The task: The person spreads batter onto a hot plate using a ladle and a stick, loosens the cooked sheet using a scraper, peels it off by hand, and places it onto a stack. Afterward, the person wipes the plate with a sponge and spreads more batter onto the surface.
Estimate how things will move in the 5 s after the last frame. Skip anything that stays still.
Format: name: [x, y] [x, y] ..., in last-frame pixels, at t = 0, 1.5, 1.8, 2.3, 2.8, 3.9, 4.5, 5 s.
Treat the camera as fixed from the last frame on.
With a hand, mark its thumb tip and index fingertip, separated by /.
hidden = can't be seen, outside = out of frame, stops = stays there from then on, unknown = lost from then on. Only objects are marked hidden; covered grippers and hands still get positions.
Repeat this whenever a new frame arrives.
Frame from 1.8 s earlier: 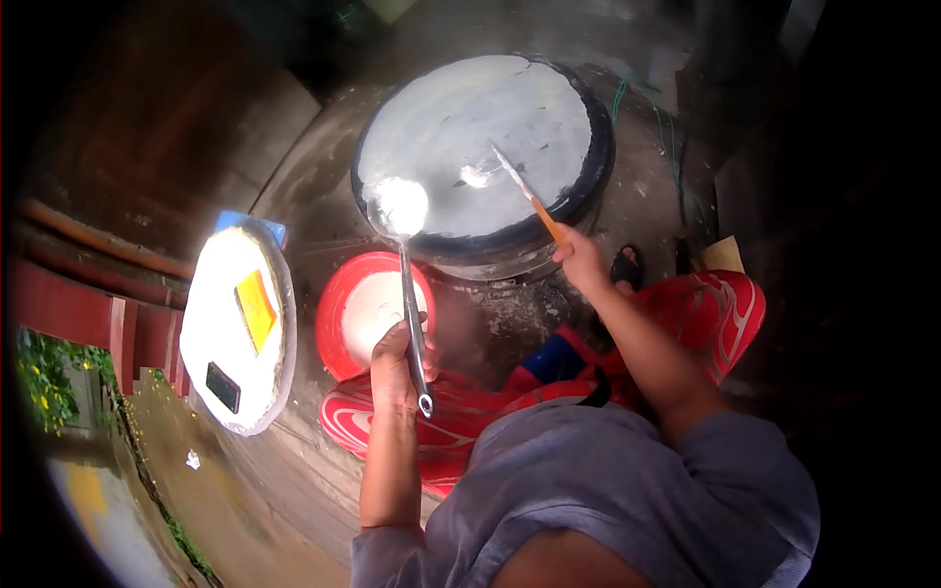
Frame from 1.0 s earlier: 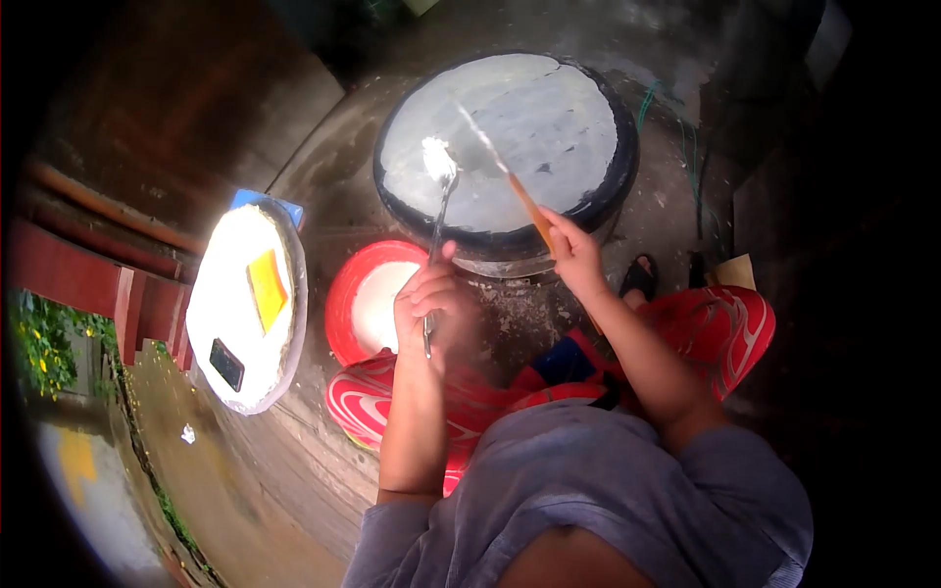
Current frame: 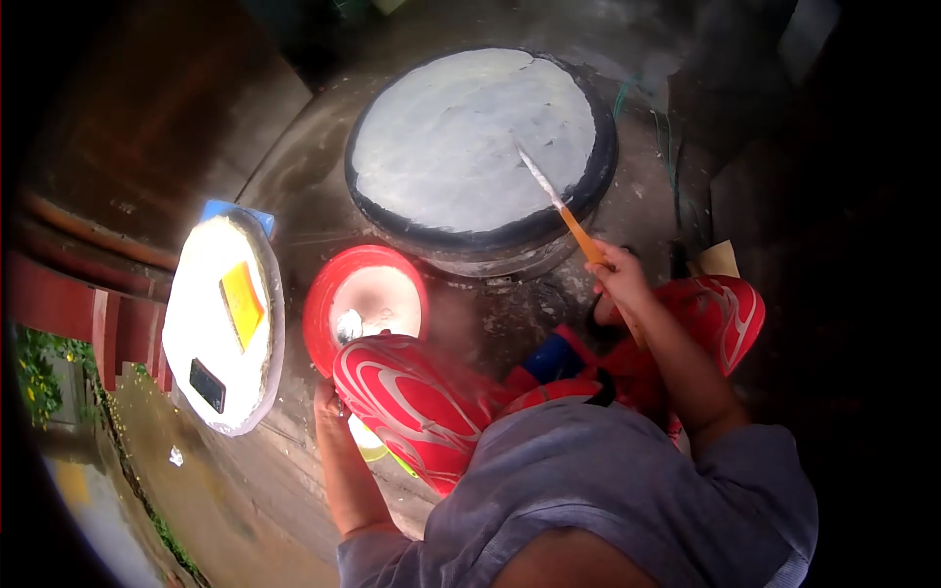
metal ladle: [347, 332] [371, 326] stops
long wooden spreading stick: [575, 229] [570, 200] [569, 217] [544, 213] [412, 288] [521, 148] [519, 165] [554, 161]
left hand: [343, 368]/[352, 360] [352, 365]/[363, 354] [351, 371]/[360, 360] [339, 396]/[345, 382] [361, 401]/[329, 387] stops
right hand: [594, 267]/[591, 240] [577, 219]/[574, 197] [591, 253]/[583, 233] [559, 258]/[558, 219] [446, 288]/[453, 285] [577, 186]/[563, 163] [559, 187]/[549, 176] [588, 190]/[576, 172]

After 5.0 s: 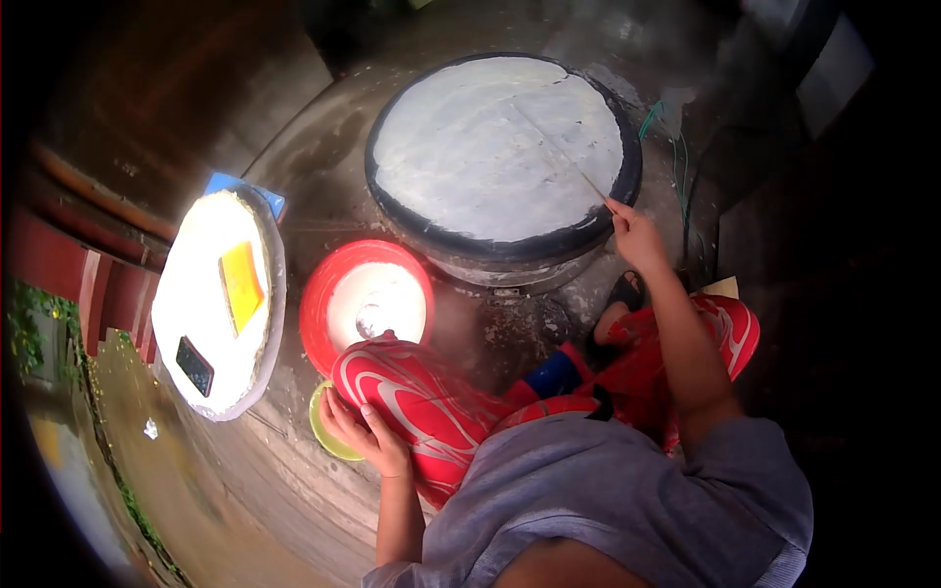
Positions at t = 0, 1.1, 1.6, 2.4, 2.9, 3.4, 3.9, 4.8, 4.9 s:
long wooden spreading stick: [585, 181] [608, 225] [631, 217] [595, 236] [578, 193] [592, 208] [590, 230] [625, 215] [619, 206]
right hand: [616, 214]/[606, 194] [641, 278]/[639, 256] [657, 287]/[658, 257] [621, 287]/[622, 261] [598, 234]/[593, 219] [614, 244]/[606, 228] [615, 280]/[612, 259] [640, 256]/[636, 239] [632, 243]/[629, 227]

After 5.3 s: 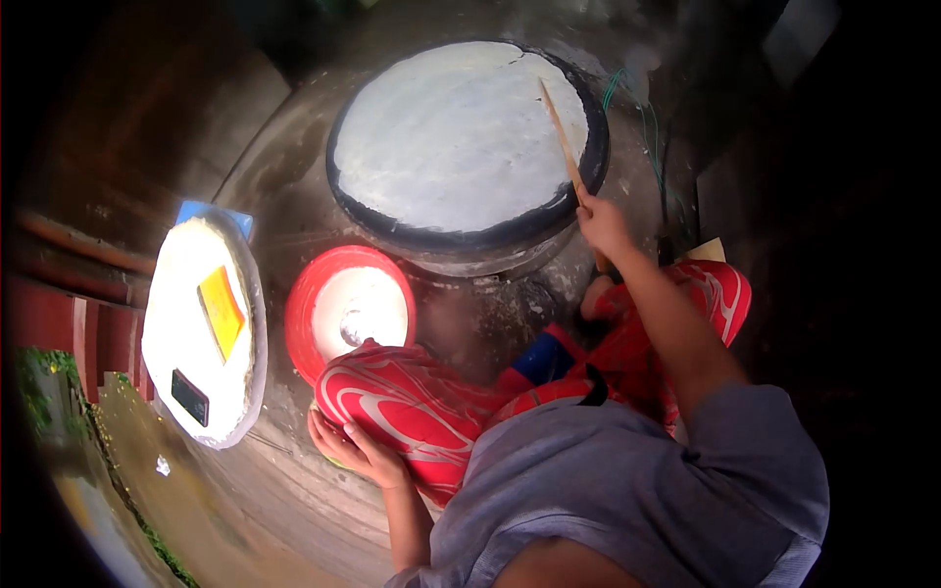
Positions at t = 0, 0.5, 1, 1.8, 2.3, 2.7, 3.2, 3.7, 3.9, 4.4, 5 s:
long wooden spreading stick: [573, 173] [415, 299] [372, 278] stops
yellow scraper: [221, 312] [221, 312] [221, 312] [369, 267] [625, 107] [573, 55] [492, 28] [340, 108] [323, 198] [406, 139] [588, 183]
left hand: [345, 425]/[315, 411] [341, 426]/[310, 414] [244, 366]/[233, 355] [325, 316]/[323, 286] [327, 368]/[299, 348] [339, 333]/[311, 319] [327, 299]/[300, 292] [318, 311]/[295, 307] [323, 332]/[300, 327] [317, 372]/[297, 361] [325, 395]/[303, 381]
right hand: [580, 206]/[579, 191] [436, 321]/[423, 294] [494, 346]/[490, 338] [406, 242]/[370, 211] [628, 107]/[643, 89] [585, 56]/[599, 38] [505, 19]/[502, 2] [345, 78]/[322, 74] [313, 148]/[290, 155] [422, 119]/[422, 97] [595, 184]/[608, 175]

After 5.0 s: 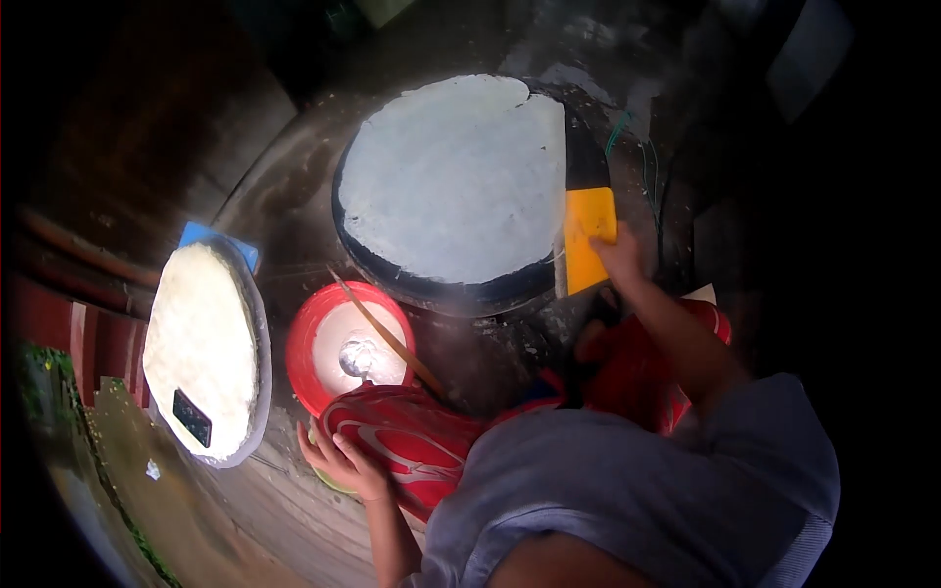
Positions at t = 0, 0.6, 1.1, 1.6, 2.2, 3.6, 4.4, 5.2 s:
yellow scraper: [585, 240] [465, 311] [379, 287] [328, 252] [322, 197] [442, 281] [513, 317] [490, 241]
thin white cooked sheet: [456, 179] [456, 179] [456, 179] [456, 179] [456, 179] [462, 154] [458, 175] [366, 233]
left hand: [335, 436]/[313, 422] [331, 442]/[312, 426] [326, 444]/[304, 427] [327, 441]/[304, 423] [325, 435]/[303, 417] [429, 207]/[422, 202] [426, 265]/[437, 245] [261, 230]/[262, 217]
right hand: [592, 239]/[606, 230] [508, 318]/[489, 307] [412, 294]/[406, 286] [355, 259]/[352, 254] [341, 210]/[343, 208] [472, 280]/[471, 279] [548, 320]/[536, 304] [447, 167]/[445, 111]

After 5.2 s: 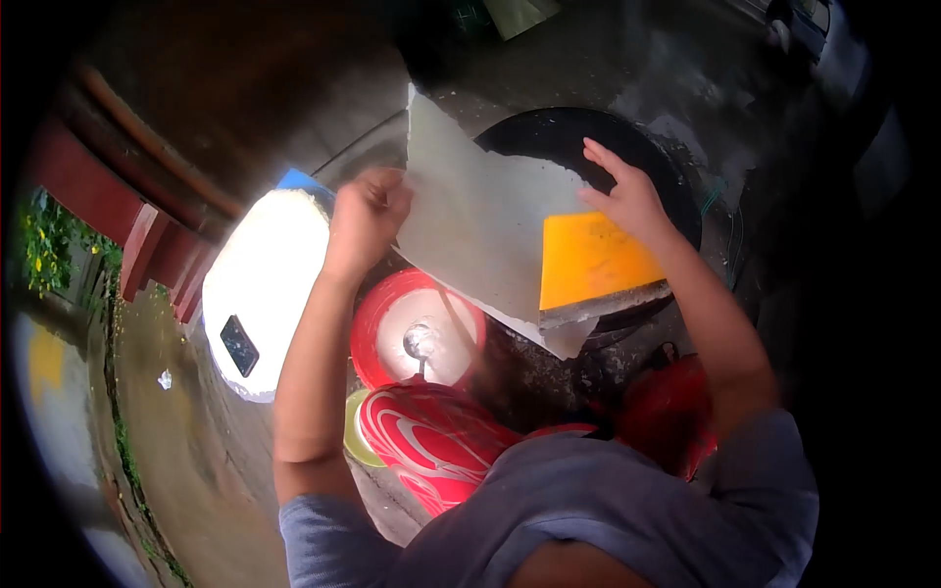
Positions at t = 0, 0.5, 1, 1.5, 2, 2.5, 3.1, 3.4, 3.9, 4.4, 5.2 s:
long wooden spreading stick: [460, 331] [460, 331] [460, 331] [460, 331] [460, 331] [460, 331] [460, 331] [460, 331] [457, 311] [504, 230] [691, 260]
yellow scraper: [600, 266] [405, 122] [336, 322] [347, 339] [351, 340] [361, 333] [318, 278] [310, 279] stops
thin white cooked sheet: [485, 228] [338, 241] [243, 286] [268, 294] [275, 296] stops
black smartphone: [240, 345] [240, 345] [240, 345] [234, 362] [227, 382] [222, 399] [241, 346] stops
left hand: [404, 193]/[406, 183] [197, 245]/[197, 237] [200, 367]/[192, 351] [228, 376]/[222, 373] [245, 361]/[233, 363] [234, 410]/[232, 418] [262, 353]/[232, 360] [303, 407]/[276, 399] [381, 452]/[367, 438] [398, 449]/[387, 435] [402, 447]/[393, 433]
right hand: [583, 191]/[591, 142] [369, 61]/[364, 57] [305, 271]/[292, 269] [304, 301]/[303, 298] [311, 307]/[299, 305] [321, 298]/[308, 301] [311, 262]/[317, 269] [366, 284]/[367, 275] [481, 342]/[486, 322] [540, 273]/[531, 240] [670, 291]/[692, 273]

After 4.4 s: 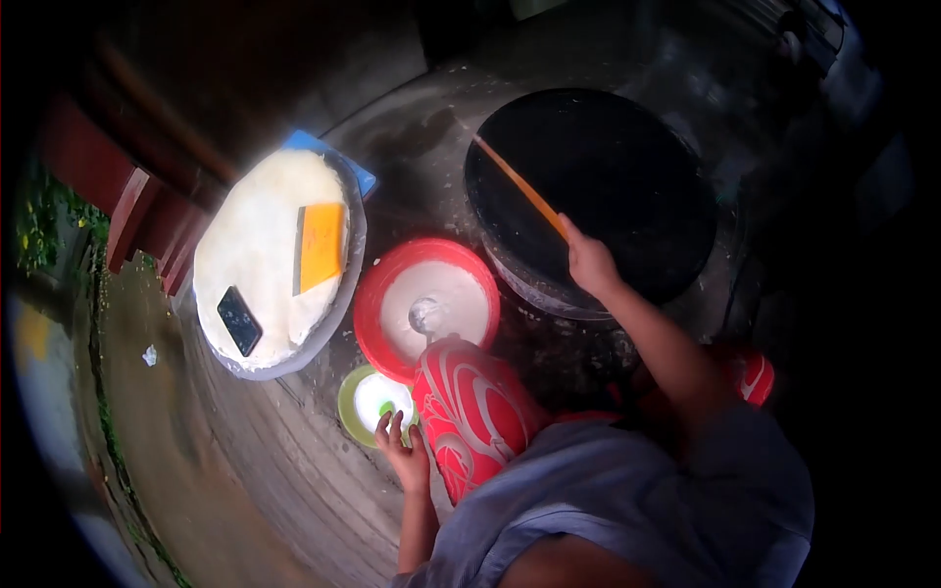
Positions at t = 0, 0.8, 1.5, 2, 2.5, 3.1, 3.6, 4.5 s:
long wooden spreading stick: [537, 201] [710, 248] [434, 286] [389, 386] [399, 385] [391, 382] [430, 291] [467, 299]
left hand: [414, 431]/[402, 415] [419, 429]/[409, 414] [409, 434]/[386, 432] [408, 451]/[414, 451] [392, 436]/[404, 441] [402, 438]/[410, 442] [412, 436]/[393, 431] [420, 418]/[401, 398]
right hand: [572, 248]/[564, 214] [689, 275]/[709, 260] [544, 327]/[533, 318] [404, 380]/[408, 378] [415, 376]/[417, 372] [411, 368]/[409, 369] [524, 301]/[511, 297] [637, 318]/[628, 305]

